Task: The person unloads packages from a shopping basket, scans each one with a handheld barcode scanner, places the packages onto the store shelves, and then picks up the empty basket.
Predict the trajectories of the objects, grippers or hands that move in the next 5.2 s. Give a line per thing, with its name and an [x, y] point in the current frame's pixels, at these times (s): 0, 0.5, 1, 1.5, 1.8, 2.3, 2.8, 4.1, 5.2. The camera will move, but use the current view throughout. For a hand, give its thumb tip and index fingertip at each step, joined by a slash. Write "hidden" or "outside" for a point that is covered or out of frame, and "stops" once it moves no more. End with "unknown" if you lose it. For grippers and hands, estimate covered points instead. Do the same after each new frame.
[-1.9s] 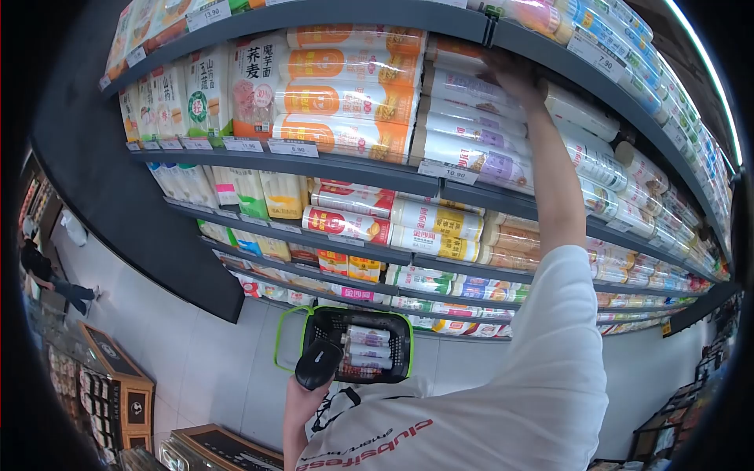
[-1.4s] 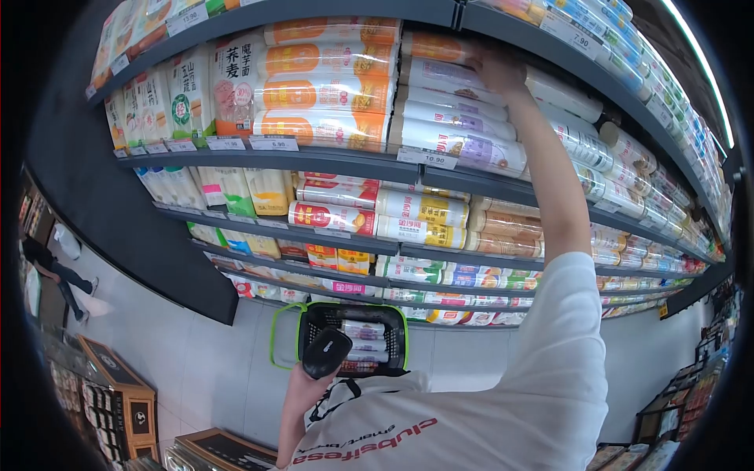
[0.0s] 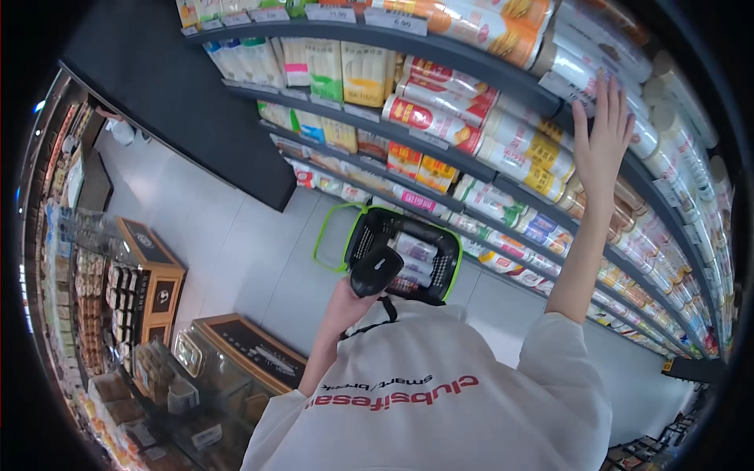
black handheld barcode scanner: [376, 271] [348, 303] [375, 304] [374, 312] [374, 308] [372, 307] [316, 305] [404, 274] [386, 250]
white and purple noodle roll: [412, 274] [412, 274] [412, 274] [407, 276] [408, 275] [412, 266] [442, 276] [480, 227] [635, 111]
left hand: [382, 288]/[378, 283] [350, 316]/[346, 309] [376, 313]/[371, 305] [373, 320]/[369, 312] [372, 314]/[369, 307] [373, 316]/[368, 308] [322, 316]/[317, 313] [408, 296]/[405, 287] [391, 277]/[388, 268]
right hand: [578, 104]/[596, 79] [465, 218]/[467, 210] [419, 287]/[421, 289] [401, 278]/[404, 265] [403, 274]/[403, 266] [407, 270]/[412, 258] [467, 245]/[429, 236] [511, 210]/[476, 200] [680, 109]/[671, 98]

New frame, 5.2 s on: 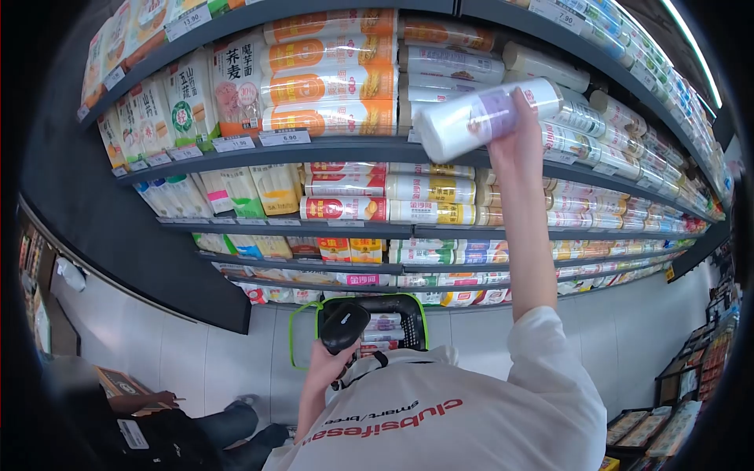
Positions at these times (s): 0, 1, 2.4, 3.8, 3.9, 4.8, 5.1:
black handheld barcode scanner: [344, 326] [331, 334] [319, 348] [375, 377] [377, 377] [372, 376] [347, 382]
white and purple noodle roll: [489, 118] [456, 76] hidden hidden hidden hidden hidden
left hand: [358, 346]/[351, 340] [345, 347]/[341, 347] [332, 357]/[330, 360] [374, 387]/[369, 379] [375, 386]/[370, 377] [373, 386]/[367, 380] [351, 392]/[342, 385]
right hand: [519, 92]/[511, 88] [481, 77]/[475, 80] [457, 142]/[458, 120] [382, 332]/[379, 329] [381, 335]/[377, 328] [377, 333]/[377, 330] [388, 307]/[377, 322]

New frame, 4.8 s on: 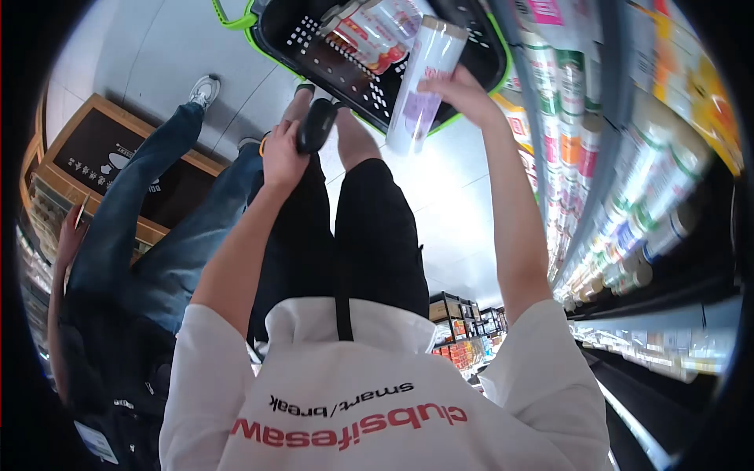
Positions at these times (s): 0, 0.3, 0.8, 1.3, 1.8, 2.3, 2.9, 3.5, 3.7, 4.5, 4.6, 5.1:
black handheld barcode scanner: [316, 125] [252, 160] outside outside outside outside hidden hidden hidden hidden hidden outside
white and purple noodle roll: [425, 86] outside outside hidden hidden outside hidden hidden hidden hidden hidden hidden
left hand: [301, 148]/[301, 125] [247, 191]/[236, 164] outside outside outside outside outside unknown
right hand: [421, 85]/[422, 65] [585, 287]/[516, 220] [579, 413]/[552, 390] outside/[619, 463] outside outside/[611, 466] unknown

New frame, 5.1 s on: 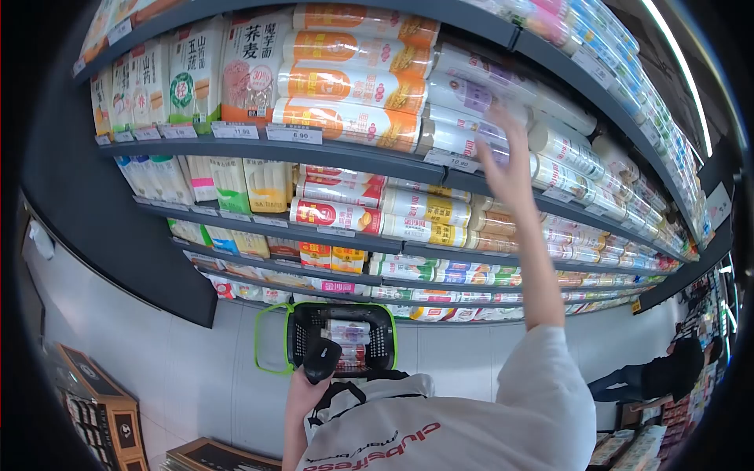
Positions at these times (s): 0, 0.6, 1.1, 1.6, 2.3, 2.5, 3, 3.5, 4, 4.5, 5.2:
black handheld barcode scanner: [320, 359] [326, 385] [343, 391] [338, 389] [331, 390] [316, 394] [303, 372] [347, 358] [386, 357] [391, 352] [332, 351]
white and purple noodle roll: [348, 330] [348, 330] [348, 330] [347, 327] [356, 341] [362, 341] [394, 338] [414, 327] [449, 326] [450, 309] [523, 168]
left hand: [331, 374]/[325, 368] [328, 394]/[323, 392] [341, 400]/[336, 392] [337, 395]/[331, 387] [331, 400]/[327, 393] [319, 404]/[313, 400] [309, 386]/[302, 380] [352, 372]/[349, 364] [387, 375]/[387, 363] [397, 370]/[395, 359] [343, 365]/[338, 365]
right hand: [482, 141]/[490, 117] [393, 372]/[394, 372] [353, 337]/[356, 331] [340, 333]/[342, 320] [349, 321]/[335, 336] [354, 319]/[342, 330] [406, 307]/[375, 320] [441, 309]/[414, 306] [462, 313]/[448, 303] [456, 303]/[452, 287] [520, 185]/[537, 137]

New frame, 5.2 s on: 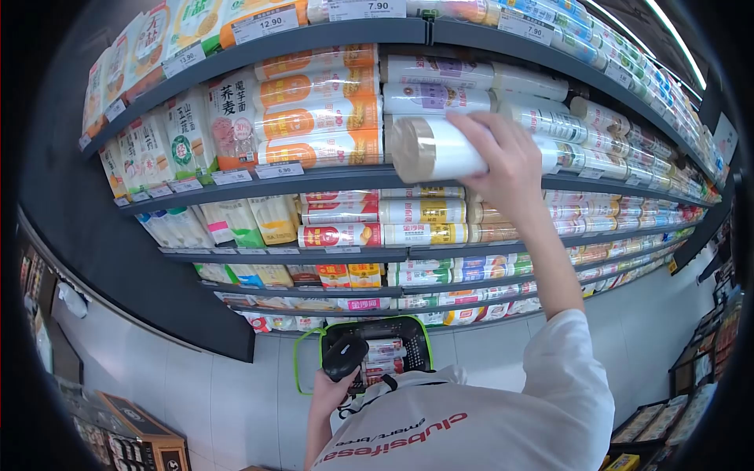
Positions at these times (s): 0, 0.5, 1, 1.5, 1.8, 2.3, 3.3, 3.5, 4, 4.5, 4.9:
black handheld barcode scanner: [345, 357] [343, 360] [342, 360] [347, 353] [347, 350] [368, 352] [355, 359] [343, 367] [334, 377] [351, 401] [373, 397]
white and purple noodle roll: [465, 148] [445, 112] stops
left hand: [356, 369]/[353, 370] [356, 372]/[354, 370] [356, 371]/[351, 372] [360, 366]/[355, 366] [361, 363]/[356, 364] [381, 366]/[374, 364] [367, 372]/[362, 372] [355, 379]/[350, 383] [340, 389]/[335, 382] [354, 410]/[349, 405] [372, 405]/[368, 399]
right hand: [468, 165]/[455, 115] [421, 127]/[433, 90] [465, 114]/[471, 91] [466, 127]/[465, 97] [463, 129]/[460, 96] [451, 126]/[457, 90] [406, 78]/[419, 48] [406, 81]/[418, 61] [392, 310]/[396, 296] [487, 396]/[491, 400] [398, 356]/[399, 354]

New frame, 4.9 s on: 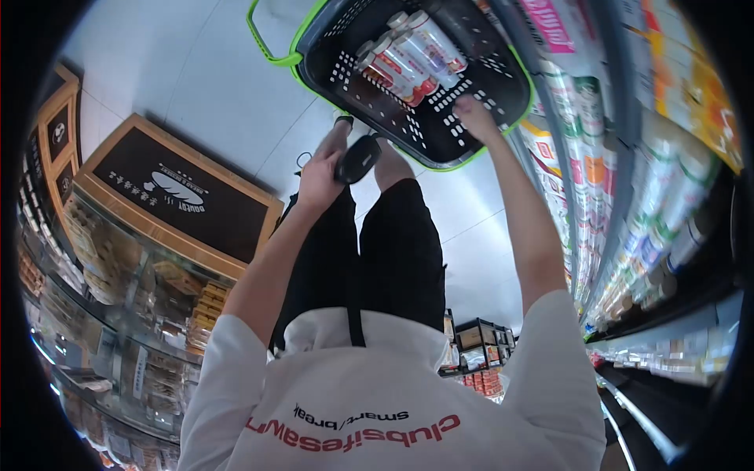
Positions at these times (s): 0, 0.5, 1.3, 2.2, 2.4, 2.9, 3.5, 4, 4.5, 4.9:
black handheld barcode scanner: [357, 159] [350, 151] [350, 147] [234, 256] [177, 292] hidden hidden hidden hidden hidden
white and purple noodle roll: [439, 44] [442, 41] [431, 35] [541, 344] outside hidden outside outside hidden hidden
left hand: [342, 173]/[345, 154] [341, 159]/[340, 141] [339, 161]/[338, 140] [237, 279]/[227, 260] [198, 318]/[184, 302] unknown
right hand: [453, 109]/[456, 105] [401, 46]/[396, 34] [425, 63]/[421, 49] outside/[584, 435] outside unknown

